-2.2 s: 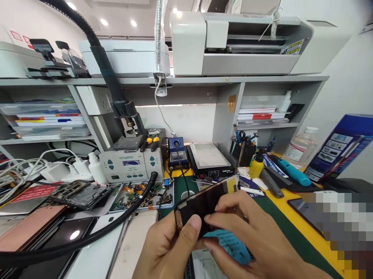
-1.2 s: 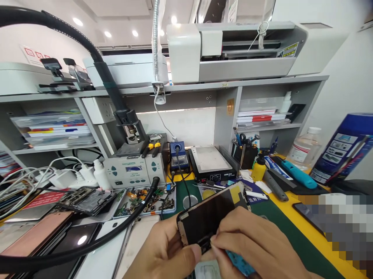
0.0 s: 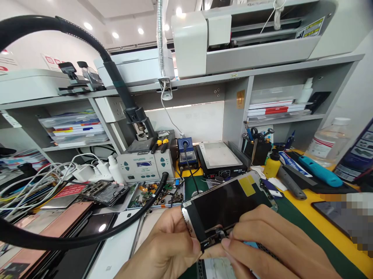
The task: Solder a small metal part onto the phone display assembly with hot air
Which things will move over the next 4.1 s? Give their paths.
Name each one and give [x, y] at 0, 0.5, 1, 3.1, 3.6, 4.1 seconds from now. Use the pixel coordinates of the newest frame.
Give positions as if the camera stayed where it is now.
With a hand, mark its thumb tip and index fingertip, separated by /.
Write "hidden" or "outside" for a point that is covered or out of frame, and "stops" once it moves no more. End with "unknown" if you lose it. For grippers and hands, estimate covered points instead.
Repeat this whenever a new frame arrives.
phone display assembly: [224, 208] [224, 207] [219, 204] hidden [207, 195] [209, 201]
yellow squeeze bottle with black cap: [272, 167] [272, 167] [272, 167] [272, 167] [277, 156] [284, 232]
left hand: [204, 254]/[216, 209] [204, 241]/[215, 203] [200, 237]/[216, 205] unknown

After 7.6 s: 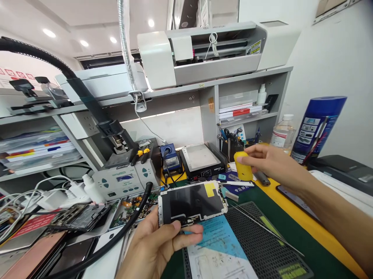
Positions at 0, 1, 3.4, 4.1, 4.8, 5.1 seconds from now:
phone display assembly: [192, 204] hidden hidden [183, 201] [188, 207] [188, 207]
metal razor blade: hidden hidden hidden [226, 158] [200, 216] [201, 214]
right hand: [238, 156]/[240, 157] [241, 158]/[245, 157] [234, 176]/[234, 171] [229, 158]/[228, 160] [213, 212]/[205, 218] [212, 209]/[204, 213]

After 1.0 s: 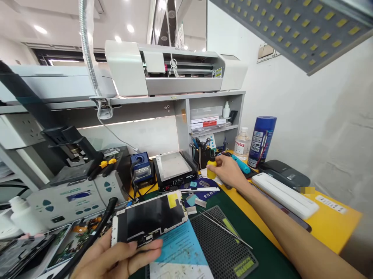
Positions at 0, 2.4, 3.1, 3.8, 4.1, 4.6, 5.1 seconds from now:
phone display assembly: hidden hidden [144, 216] [150, 221] [150, 222] stops
metal razor blade: hidden hidden [193, 166] [161, 229] [162, 227] [162, 226] [160, 228]
right hand: [209, 165]/[212, 164] [203, 182]/[204, 177] [195, 166]/[196, 168] [175, 222]/[166, 230] [175, 219]/[166, 225] [175, 223]/[169, 232] [173, 223]/[168, 235]

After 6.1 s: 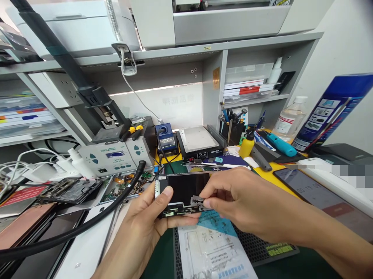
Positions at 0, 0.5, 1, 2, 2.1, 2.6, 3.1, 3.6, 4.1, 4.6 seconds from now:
metal razor blade: [197, 201] [201, 201] [198, 203] [191, 202] [191, 202] [189, 201] [187, 201] [187, 202] [186, 203] [190, 203]
left hand: [176, 185]/[185, 181] [176, 184]/[181, 178] [177, 185]/[178, 174] [175, 182]/[184, 179] [174, 181]/[183, 179] [173, 183]/[183, 178] [172, 182]/[182, 178] [172, 182]/[183, 180] [174, 183]/[186, 180] [176, 184]/[187, 181]
right hand: [211, 199]/[209, 211] [212, 197]/[210, 206] [213, 199]/[207, 209] [206, 199]/[198, 209] [206, 199]/[197, 209] [203, 200]/[197, 212] [200, 200]/[192, 210] [198, 199]/[191, 209] [197, 203]/[190, 213] [205, 201]/[197, 213]

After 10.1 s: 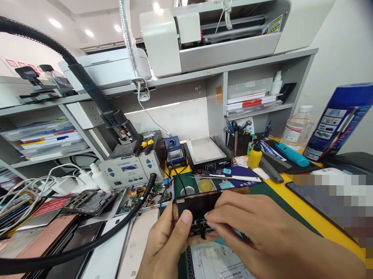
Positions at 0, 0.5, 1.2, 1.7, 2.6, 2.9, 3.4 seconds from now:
phone display assembly: [207, 211] [205, 211] [203, 214] [204, 217] [204, 218] [205, 217] [206, 213]
left hand: [190, 207]/[194, 192] [190, 204]/[195, 192] [194, 207]/[204, 203] [196, 210]/[207, 207] [197, 208]/[208, 208] [196, 208]/[205, 201] [197, 207]/[200, 196]
right hand: [222, 222]/[206, 230] [223, 224]/[210, 236] [218, 216]/[207, 225] [221, 221]/[207, 226] [217, 221]/[207, 230] [217, 221]/[209, 228] [221, 223]/[219, 236]

